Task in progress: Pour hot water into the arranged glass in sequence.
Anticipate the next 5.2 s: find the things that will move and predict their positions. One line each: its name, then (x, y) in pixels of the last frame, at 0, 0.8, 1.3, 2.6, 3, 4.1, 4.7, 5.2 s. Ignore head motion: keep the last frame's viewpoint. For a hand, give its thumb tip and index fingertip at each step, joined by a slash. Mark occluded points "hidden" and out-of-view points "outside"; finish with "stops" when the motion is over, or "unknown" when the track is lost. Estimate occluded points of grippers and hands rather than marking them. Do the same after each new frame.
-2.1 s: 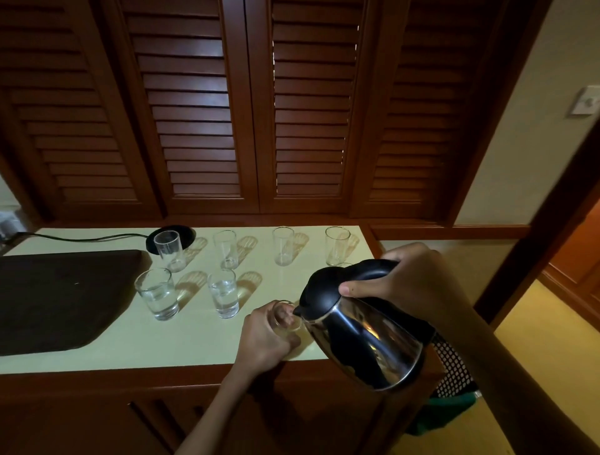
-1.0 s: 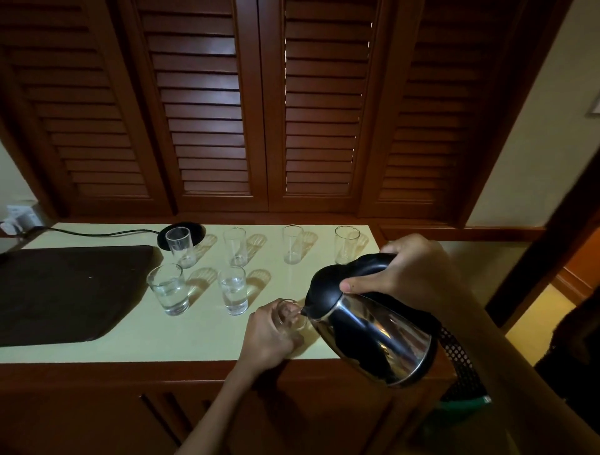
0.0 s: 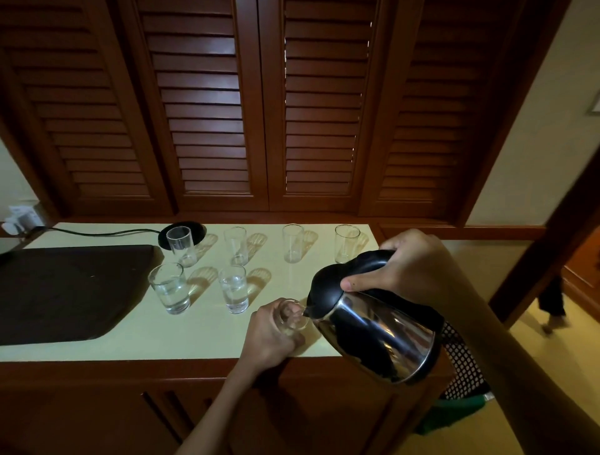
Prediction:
steel electric kettle with black handle: (377, 322) (380, 323) (393, 323) (456, 343) (445, 342) (294, 324) (272, 318) (266, 321)
clear drinking glass: (292, 321) (294, 318) (295, 291) (301, 282) stops
clear drinking glass: hidden hidden (359, 271) (359, 271) (359, 286) (221, 322) (201, 325) (184, 326)
left hand: (301, 342)/(303, 320) (305, 340)/(305, 321) (309, 305)/(307, 288) (378, 291)/(341, 267) (365, 301)/(360, 286) (242, 349)/(246, 321) (224, 350)/(231, 324) (219, 344)/(222, 328)
right hand: (339, 280)/(370, 270) (356, 282)/(382, 273) (402, 291)/(416, 293) (470, 312)/(484, 312) (459, 310)/(472, 313) (275, 284)/(311, 289) (242, 286)/(280, 284) (228, 287)/(273, 282)

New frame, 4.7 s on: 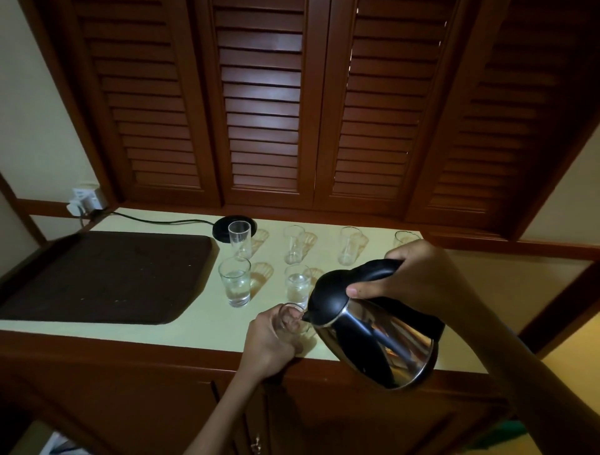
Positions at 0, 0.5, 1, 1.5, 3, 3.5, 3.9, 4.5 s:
steel electric kettle with black handle: (375, 326) (371, 329) (374, 331) (375, 333) (416, 339) (549, 324) (596, 305) (570, 302)
clear drinking glass: (292, 325) (285, 325) (285, 330) (284, 335) (315, 332) (423, 323) (452, 302) (451, 289)
left hand: (297, 349)/(304, 324) (299, 344)/(300, 328) (307, 350)/(301, 328) (306, 357)/(298, 333) (335, 359)/(334, 329) (417, 354)/(416, 328) (446, 320)/(436, 301) (431, 327)/(394, 278)
right hand: (346, 291)/(377, 292) (337, 291)/(370, 289) (335, 291)/(369, 286) (336, 296)/(368, 287) (395, 291)/(423, 297) (569, 281)/(569, 289) outside (575, 268)/(573, 275)

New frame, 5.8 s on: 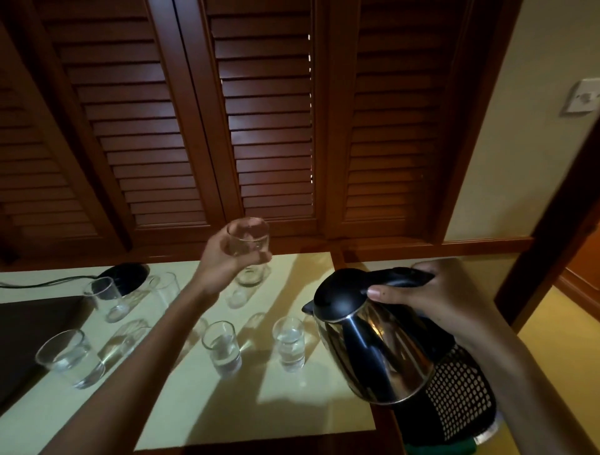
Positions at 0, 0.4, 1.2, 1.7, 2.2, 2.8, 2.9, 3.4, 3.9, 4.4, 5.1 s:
steel electric kettle with black handle: (375, 335) (290, 406) outside outside outside outside outside outside outside outside outside
clear drinking glass: (249, 250) (177, 377) outside outside outside outside outside outside outside outside (78, 454)
left hand: (273, 262)/(260, 225) (194, 400)/(191, 353) outside/(86, 449) outside/(76, 452) outside/(73, 451) outside/(77, 447) outside/(76, 446) outside/(73, 443) outside/(79, 437) outside/(81, 438) outside/(103, 428)
right hand: (371, 292)/(379, 282) (288, 362)/(318, 349) outside/(125, 426) outside/(82, 424) outside/(69, 428) outside/(58, 429) outside/(62, 425) outside/(54, 421) outside/(56, 418) outside/(48, 414) outside/(103, 399)

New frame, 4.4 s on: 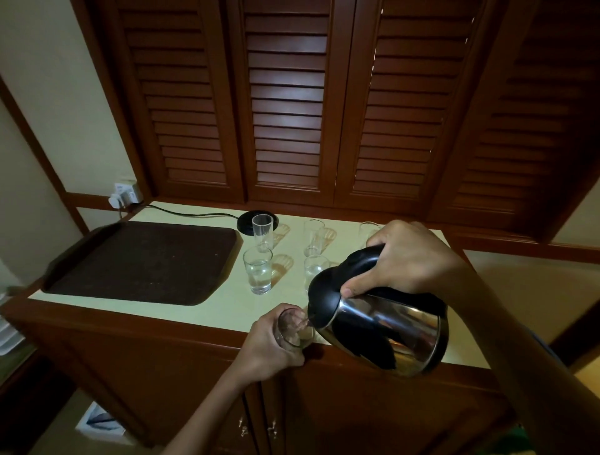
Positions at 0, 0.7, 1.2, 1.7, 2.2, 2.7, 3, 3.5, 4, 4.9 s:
steel electric kettle with black handle: (379, 313) (402, 311) (455, 312) (569, 288) outside (577, 271) (562, 267) (547, 254) (537, 252) (425, 292)
clear drinking glass: (294, 330) (311, 326) (340, 321) (414, 240) (463, 225) (444, 243) (435, 241) stops
clear drinking glass: (368, 233) (368, 233) (368, 233) (368, 233) (368, 233) (368, 233) (368, 233) (368, 233) (373, 231) (317, 296)
left hand: (304, 361)/(302, 318) (322, 357)/(319, 314) (341, 354)/(344, 315) (420, 257)/(407, 222) (467, 240)/(450, 216) (444, 258)/(429, 228) (437, 263)/(427, 226) (378, 251)/(355, 213) (385, 241)/(376, 221) (340, 322)/(330, 290)
right hand: (337, 295)/(355, 277) (366, 288)/(386, 276) (444, 274)/(453, 274) (592, 249)/(585, 254) outside (572, 238)/(578, 243) (564, 231)/(559, 239) (553, 213)/(545, 222) (551, 214)/(537, 223) (436, 250)/(418, 249)

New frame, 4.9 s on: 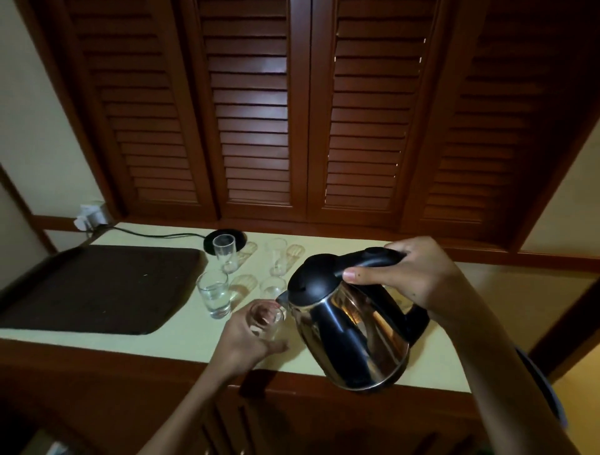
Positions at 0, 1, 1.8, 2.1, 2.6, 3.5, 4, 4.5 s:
steel electric kettle with black handle: (352, 322) (304, 343) (297, 348) (296, 350) (298, 351) (298, 353) (301, 356) (305, 356)
clear drinking glass: (266, 322) (238, 352) (234, 362) (231, 365) (229, 367) (231, 371) (231, 374) (231, 375)
left hand: (290, 349)/(280, 314) (248, 377)/(250, 355) (243, 388)/(249, 364) (242, 395)/(250, 368) (240, 396)/(249, 370) (239, 400)/(250, 373) (238, 402)/(250, 374) (239, 402)/(248, 378)
right hand: (350, 281)/(355, 273) (260, 322)/(302, 302) (251, 330)/(285, 304) (253, 332)/(286, 308) (254, 335)/(286, 309) (252, 338)/(288, 312) (257, 340)/(290, 316) (260, 339)/(293, 315)

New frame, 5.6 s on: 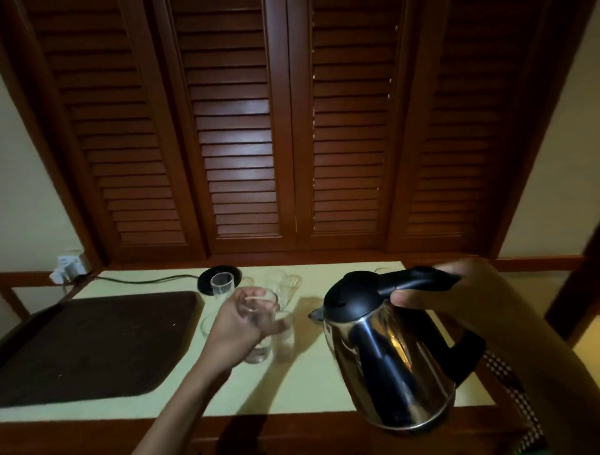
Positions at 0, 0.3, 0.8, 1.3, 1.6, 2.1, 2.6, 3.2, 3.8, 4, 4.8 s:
steel electric kettle with black handle: (392, 349) (433, 322) (460, 296) (456, 297) (454, 295) (428, 295) (380, 309) (368, 310) (327, 357) (312, 371) (300, 377)
clear drinking glass: (258, 324) (306, 266) (334, 266) (332, 282) (332, 287) (327, 281) (327, 281) (327, 281) (327, 281) (327, 281) hidden
clear drinking glass: (277, 284) (277, 284) (277, 284) (277, 284) (277, 284) (277, 284) (275, 290) (267, 261) (242, 351) (243, 373) (246, 394)
left hand: (289, 328)/(273, 305) (331, 271)/(312, 253) (350, 271)/(339, 257) (347, 289)/(331, 274) (345, 294)/(326, 280) (287, 286)/(285, 248) (287, 294)/(272, 291) (283, 264)/(271, 251) (260, 373)/(252, 354) (252, 403)/(253, 376) (253, 427)/(254, 387)
right hand: (390, 300)/(400, 296) (431, 282)/(441, 270) (460, 259)/(463, 254) (454, 260)/(460, 257) (449, 259)/(453, 249) (433, 259)/(436, 260) (379, 271)/(387, 267) (365, 272)/(378, 271) (319, 314)/(343, 310) (295, 327)/(315, 322) (256, 359)/(284, 332)

